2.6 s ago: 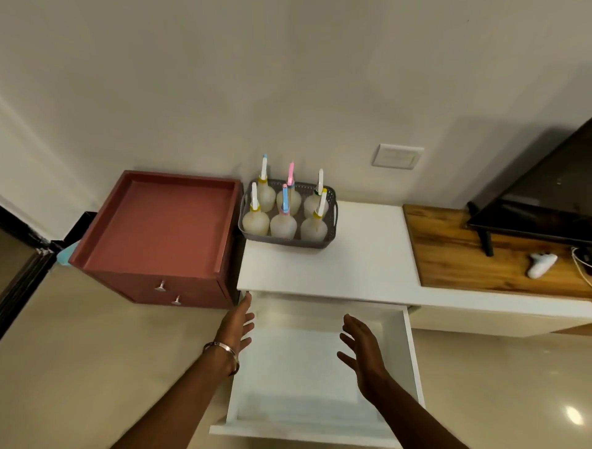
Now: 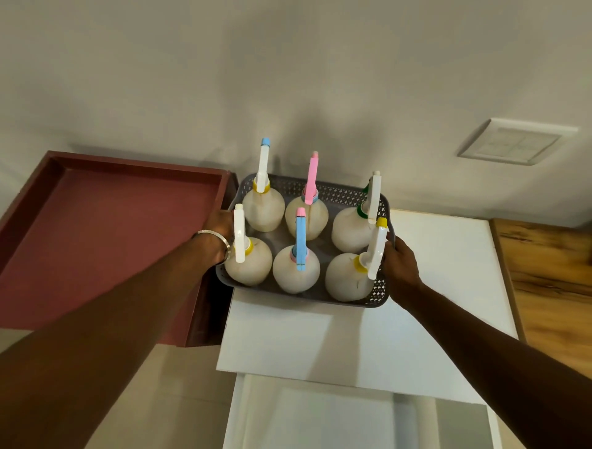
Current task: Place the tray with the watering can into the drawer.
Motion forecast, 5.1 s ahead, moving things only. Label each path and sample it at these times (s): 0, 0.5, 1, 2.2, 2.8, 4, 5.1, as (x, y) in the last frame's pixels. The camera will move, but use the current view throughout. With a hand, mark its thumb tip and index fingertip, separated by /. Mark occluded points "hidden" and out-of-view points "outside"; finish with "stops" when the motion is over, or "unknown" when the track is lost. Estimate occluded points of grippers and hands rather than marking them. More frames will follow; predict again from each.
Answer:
gray basket tray with six spray bottles: (305, 241) (315, 293) outside outside outside outside outside
right hand: (385, 241)/(372, 239) (404, 288)/(391, 292) (437, 419)/(419, 422) outside outside/(407, 443) outside outside

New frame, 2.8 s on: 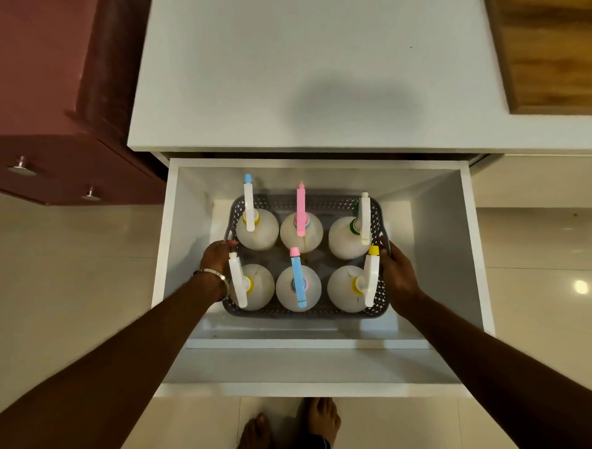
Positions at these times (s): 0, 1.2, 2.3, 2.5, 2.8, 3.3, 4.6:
white drawer: (322, 278) (322, 278) (322, 278) (322, 278) (321, 254) (321, 224) (312, 194)
left hand: (232, 244)/(238, 245) (217, 236)/(224, 242) outside/(232, 447) outside/(228, 407) (212, 412)/(220, 384) (219, 316)/(224, 308) (226, 110)/(249, 131)
right hand: (381, 249)/(375, 239) (386, 252)/(378, 258) outside/(406, 434) outside/(397, 414) (399, 419)/(380, 382) (393, 321)/(377, 307) (374, 127)/(360, 147)

